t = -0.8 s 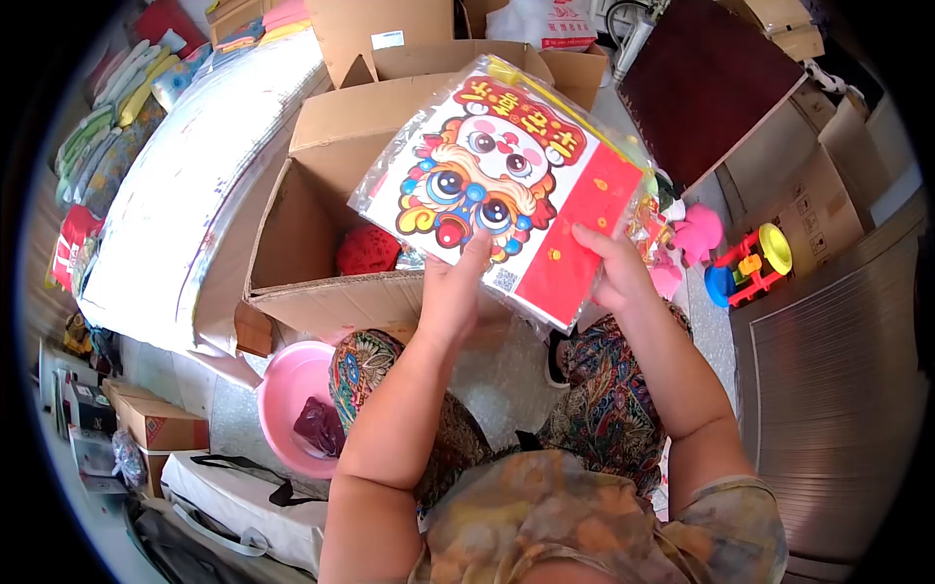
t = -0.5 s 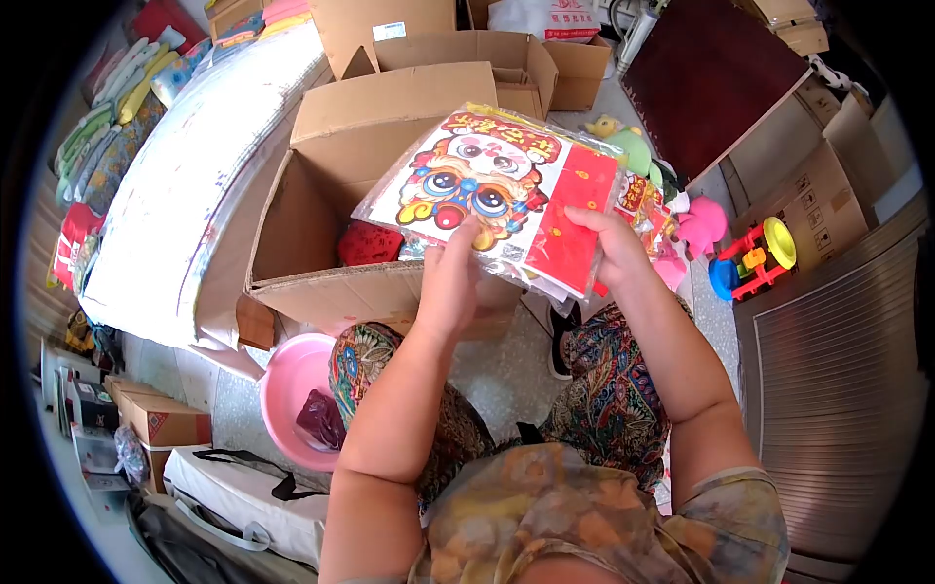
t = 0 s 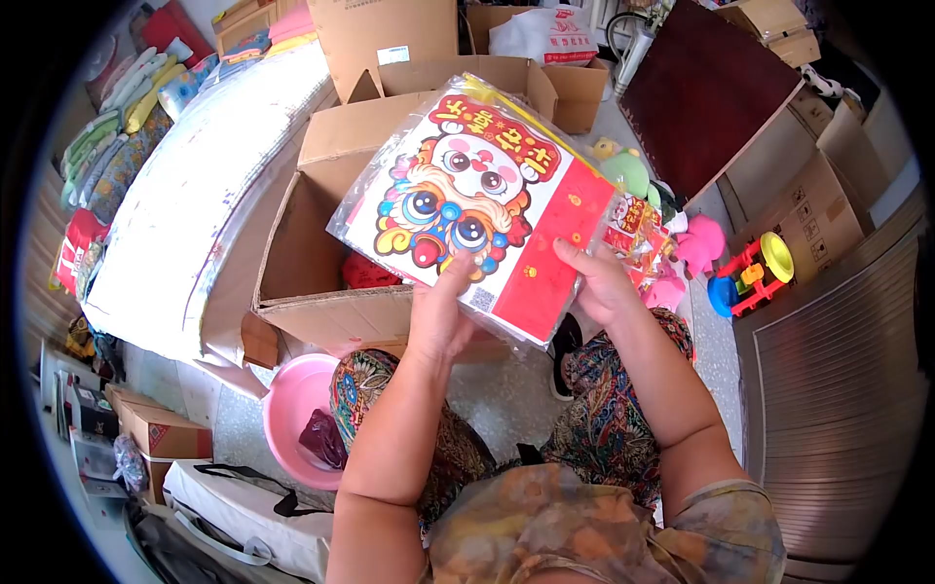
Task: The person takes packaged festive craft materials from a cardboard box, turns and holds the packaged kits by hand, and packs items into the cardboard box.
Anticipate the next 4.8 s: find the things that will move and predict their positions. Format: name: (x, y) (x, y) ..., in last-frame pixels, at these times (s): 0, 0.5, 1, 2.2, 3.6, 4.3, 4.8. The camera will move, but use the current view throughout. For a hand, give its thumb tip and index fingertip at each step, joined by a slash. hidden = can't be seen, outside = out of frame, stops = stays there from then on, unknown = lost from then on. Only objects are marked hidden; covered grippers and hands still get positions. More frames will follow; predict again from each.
packaged lion-dance craft kit: (475, 209) (485, 205) (503, 218) (616, 275) (570, 306) (511, 268) (517, 188)
packaged lion-dance craft kit: hidden hidden hidden (493, 252) (598, 410) (593, 348) (546, 298)
left hand: (466, 250)/(467, 228) (473, 258)/(469, 237) (478, 263)/(471, 240) (495, 271)/(513, 265) (504, 299)/(514, 274) (434, 257)/(455, 237) (439, 288)/(449, 234)
right hand: (563, 240)/(557, 218) (598, 217)/(620, 192) (627, 209)/(639, 190) (603, 187)/(580, 175) (528, 216)/(529, 200) (588, 262)/(567, 248) (571, 215)/(563, 199)

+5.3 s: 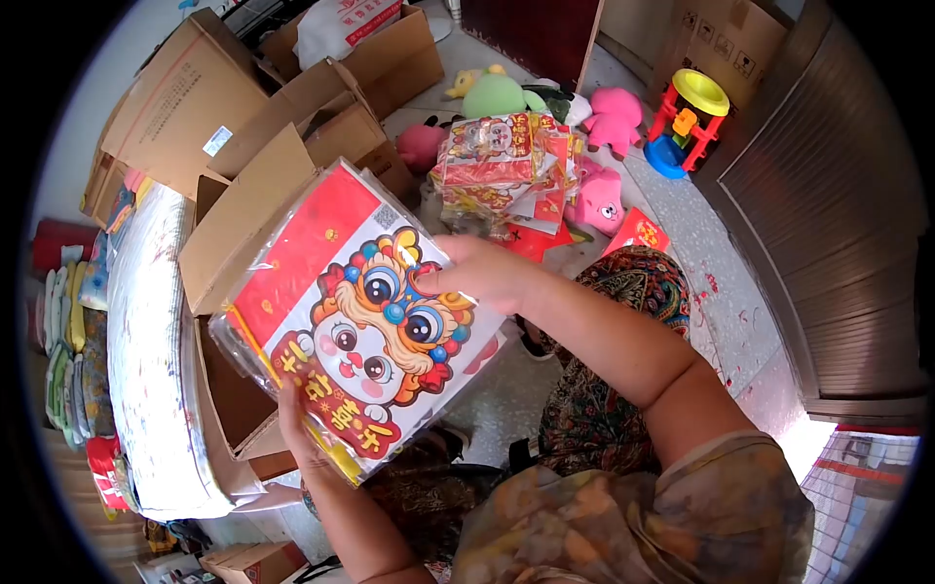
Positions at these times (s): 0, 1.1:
packaged lion-dance craft kit: (362, 321) (373, 304)
left hand: (275, 381)/(297, 352) (321, 352)/(317, 332)
right hand: (416, 283)/(396, 263) (539, 178)/(539, 178)

